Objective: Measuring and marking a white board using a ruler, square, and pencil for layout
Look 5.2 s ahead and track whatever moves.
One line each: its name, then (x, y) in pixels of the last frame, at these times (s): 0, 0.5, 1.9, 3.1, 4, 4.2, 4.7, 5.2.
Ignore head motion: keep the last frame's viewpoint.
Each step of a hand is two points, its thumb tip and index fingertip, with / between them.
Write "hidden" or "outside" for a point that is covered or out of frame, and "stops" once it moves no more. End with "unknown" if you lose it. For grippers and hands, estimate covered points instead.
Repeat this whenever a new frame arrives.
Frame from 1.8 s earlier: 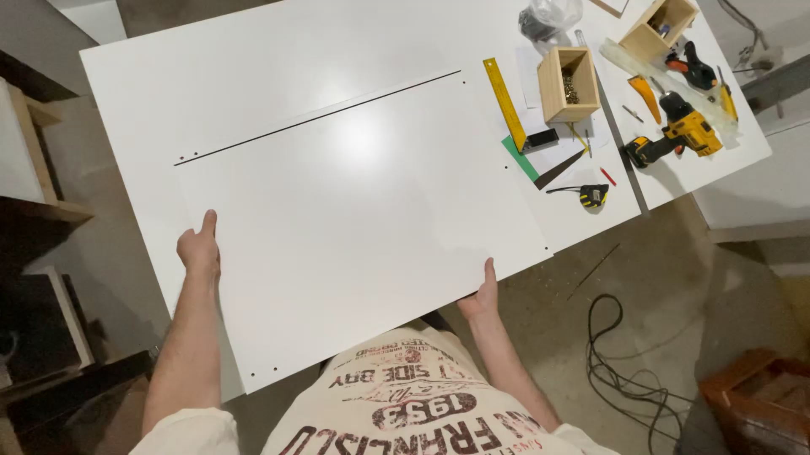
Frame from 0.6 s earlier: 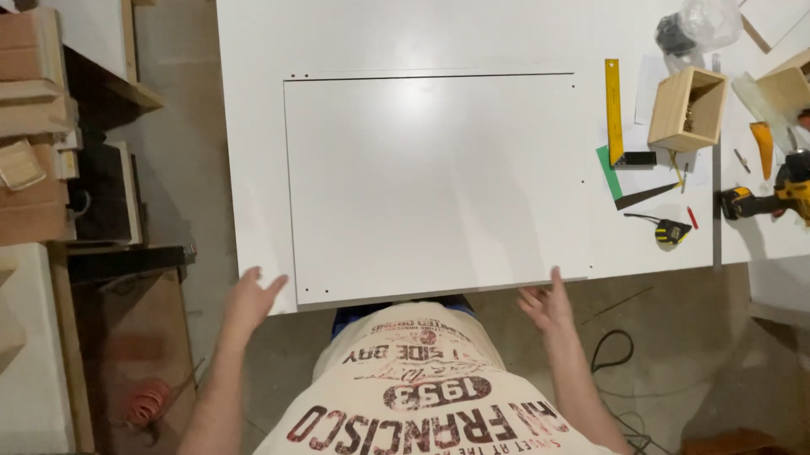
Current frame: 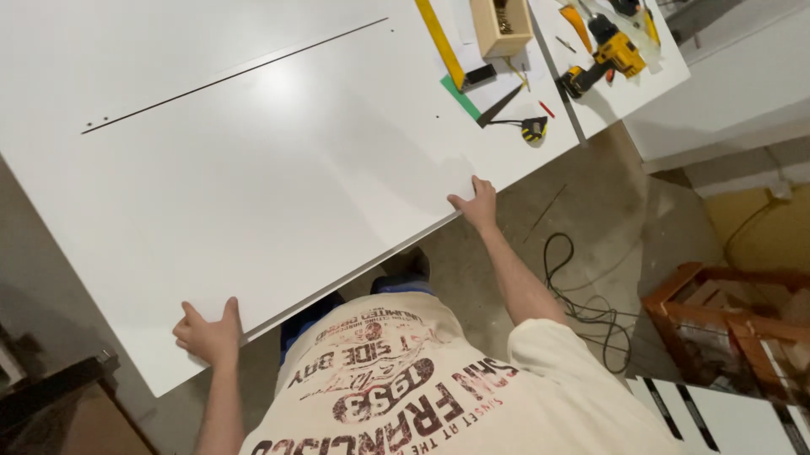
large white board with drilled holes: (291, 183) (318, 175) (332, 158) stops
long steel ruler: (553, 70) (553, 70) (548, 44) (563, 43) stops
short red pencil: (547, 110) (547, 110) (547, 110) (596, 89) hidden hidden hidden hidden
yellow utility knife: (651, 25) (651, 25) (651, 25) (651, 25) (651, 25) (651, 25) (652, 7) (732, 167)
left hand: (237, 303)/(187, 305) (257, 285)/(213, 303) (552, 129)/(549, 141) (464, 92)/(467, 80) (531, 116)/(538, 119) (552, 113)/(559, 122) (582, 144)/(587, 149) (709, 195)/(711, 194)
right hand: (448, 198)/(474, 178) (458, 191)/(471, 165) (577, 135)/(578, 118) (596, 81)/(589, 77) (624, 87)/(618, 90) (619, 50)/(632, 43) (653, 16)/(653, 15) (734, 174)/(712, 168)

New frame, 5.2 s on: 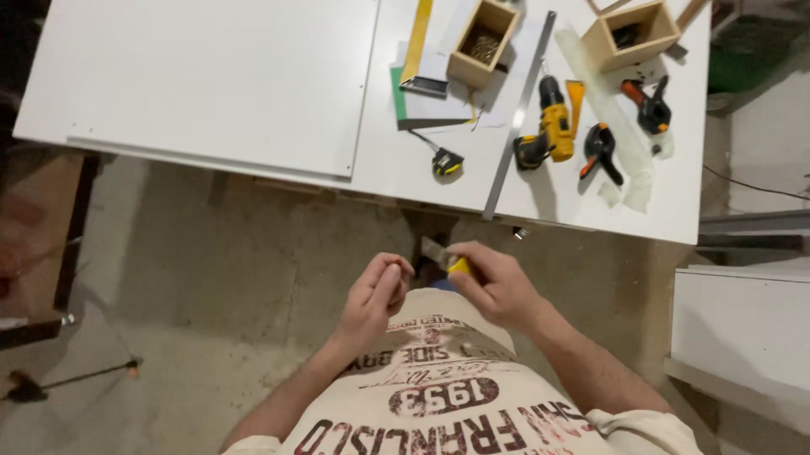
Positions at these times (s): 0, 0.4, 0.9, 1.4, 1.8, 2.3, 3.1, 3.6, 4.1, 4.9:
short red pencil: hidden hidden (326, 377) (313, 386) (302, 394) hidden hidden hidden (322, 368) (326, 372)
yellow utility knife: (456, 264) (339, 409) outside (357, 442) (346, 451) (339, 440) (347, 444) (354, 441) (359, 444) (351, 442)
left hand: (395, 266)/(413, 275) (332, 392)/(350, 382) (324, 432)/outside (337, 414)/(356, 423) (313, 419)/(324, 423) (324, 413)/(344, 380) (322, 399)/(346, 387) (334, 404)/(352, 393) (332, 391)/(344, 391) (336, 418)/(353, 425)
right hand: (452, 274)/(447, 257) (347, 398)/(346, 360) (354, 416)/(345, 380) (360, 402)/(363, 369) (347, 404)/(346, 367) (347, 399)/(352, 368) (350, 404)/(352, 369) (357, 403)/(357, 366) (352, 396)/(356, 360) (355, 409)/(360, 373)

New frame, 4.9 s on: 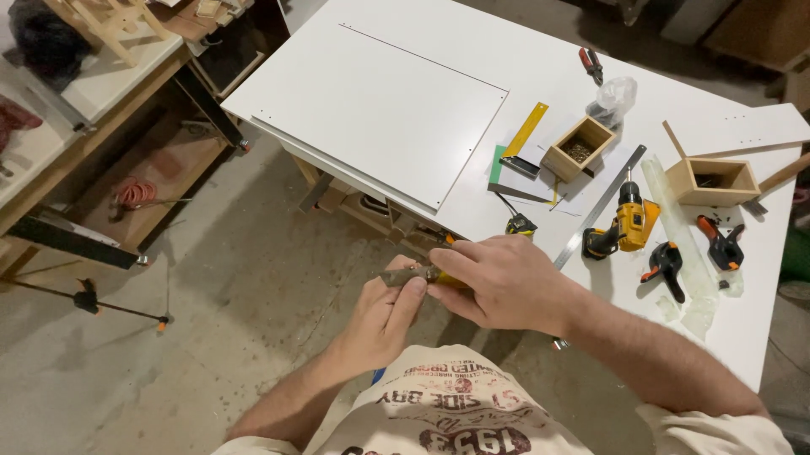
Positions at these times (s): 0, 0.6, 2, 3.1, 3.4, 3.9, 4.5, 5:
yellow utility knife: (440, 274) (443, 277) (459, 255) (446, 274) (445, 275) (454, 264) (448, 274) (468, 251)
left hand: (419, 282)/(418, 310) (412, 288)/(416, 307) (414, 282)/(424, 289) (408, 276)/(426, 280) (409, 290)/(429, 283) (408, 282)/(433, 286) (418, 281)/(428, 299) (391, 261)/(415, 257)
right hand: (430, 288)/(441, 267) (435, 287)/(443, 266) (445, 265)/(455, 244) (440, 289)/(434, 263) (441, 289)/(433, 263) (450, 275)/(438, 247) (442, 288)/(435, 259) (454, 259)/(463, 249)

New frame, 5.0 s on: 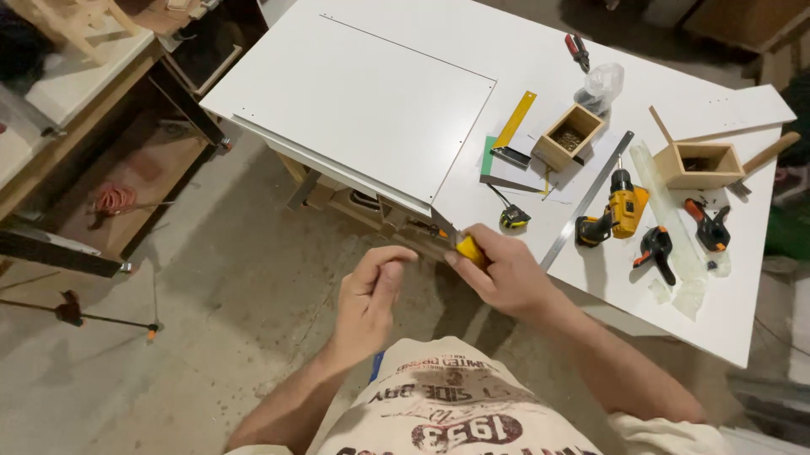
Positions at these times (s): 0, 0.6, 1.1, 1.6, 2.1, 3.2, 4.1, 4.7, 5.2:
long steel ruler: (587, 201) (587, 201) (587, 201) (587, 201) (587, 201) (587, 201) (576, 222) (565, 218) (566, 199)
yellow utility knife: (466, 246) (529, 246) (540, 208) (530, 224) stops
paper sheet with cabinet drawing: hidden hidden (548, 105) (548, 105) (548, 105) (469, 89) (441, 91) stops
left hand: (391, 265)/(415, 259) (445, 261)/(448, 268) (478, 217)/(461, 233) (473, 174)/(470, 173) (484, 151)/(489, 144) (422, 96)/(419, 97) (396, 124)/(389, 127) (411, 176)/(405, 179) (409, 220)/(404, 220)
right hand: (453, 257)/(461, 245) (520, 253)/(531, 246) (534, 213)/(553, 203) (542, 169)/(565, 149) (547, 168)/(553, 161) (545, 158)/(551, 151) (536, 261)/(546, 282) (509, 267)/(510, 272) (528, 263)/(523, 263)

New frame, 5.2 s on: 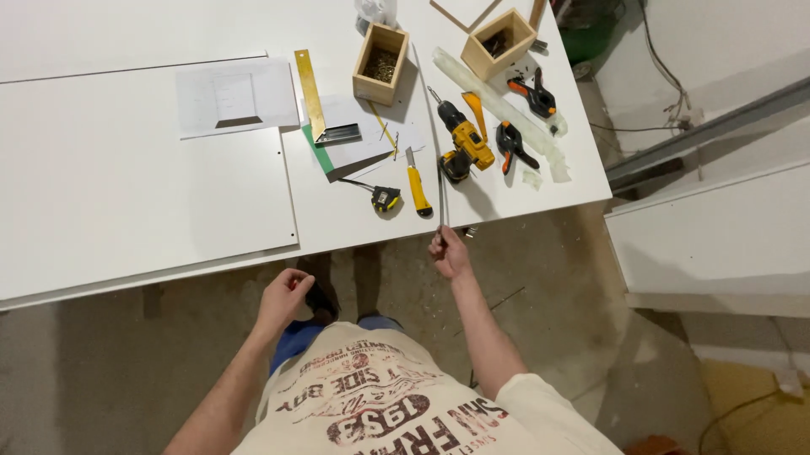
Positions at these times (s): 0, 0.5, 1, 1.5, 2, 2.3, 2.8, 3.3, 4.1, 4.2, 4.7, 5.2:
long steel ruler: (434, 139) (421, 140) (260, 134) (174, 148) (158, 135) (155, 119) (157, 117) (157, 117) (157, 117) (157, 117) (163, 115) (129, 177)
yellow try square with black handle: (311, 105) (311, 105) (311, 105) (311, 105) (314, 103) (324, 107) (249, 132) (41, 257) (47, 212) (54, 194) (47, 162) (47, 162)
left hand: (314, 278)/(308, 277) (297, 297)/(296, 296) (181, 302)/(187, 298) (142, 257)/(147, 252) (146, 230)/(154, 213) (150, 203)/(151, 187) (109, 216)/(118, 214) outside outside outside outside/(4, 293) (91, 303)/(110, 308)
right hand: (442, 226)/(438, 229) (401, 246)/(395, 247) (274, 251)/(274, 252) (172, 250)/(183, 240) (324, 152)/(321, 137) (348, 142)/(343, 127) (260, 193)/(253, 169) (66, 312)/(56, 293) (65, 272)/(53, 247) (72, 247)/(61, 227) (183, 218)/(193, 210) (120, 288)/(138, 282)

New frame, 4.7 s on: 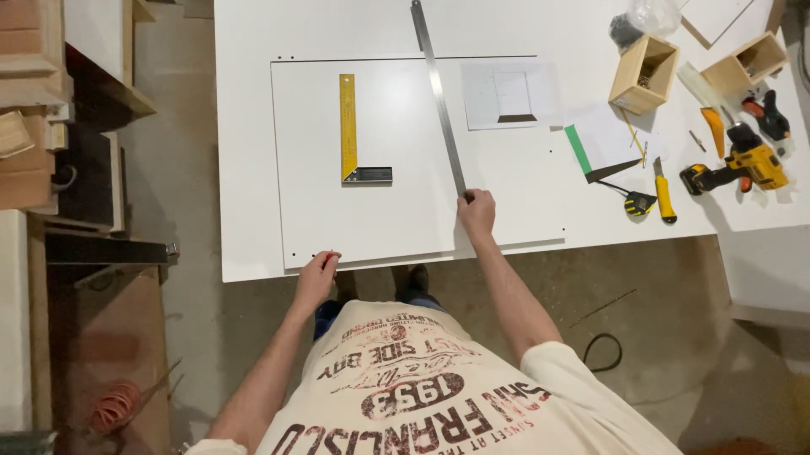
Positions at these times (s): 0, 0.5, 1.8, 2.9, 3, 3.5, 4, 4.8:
long steel ruler: (439, 101) (430, 160) (403, 233) (398, 240) (397, 238) (402, 239) (407, 238) (409, 249)
short red pencil: (328, 258) hidden (268, 250) (275, 260) (275, 259) (280, 264) (273, 264) (294, 273)
paper sheet with cabinet drawing: (510, 95) (510, 95) (510, 95) (528, 136) (502, 139) (465, 125) (444, 123) (444, 123)
left hand: (335, 258)/(340, 256) (422, 272)/(413, 277) (292, 252)/(279, 254) (293, 251)/(280, 258) (292, 250)/(280, 257) (298, 253)/(287, 260) (287, 258)/(280, 259) (296, 274)/(293, 259)
right hand: (461, 200)/(467, 193) (425, 260)/(430, 256) (428, 230)/(430, 241) (530, 102)/(538, 96) (497, 99)/(496, 102) (447, 175)/(460, 152) (457, 242)/(463, 222) (475, 247)/(470, 246)

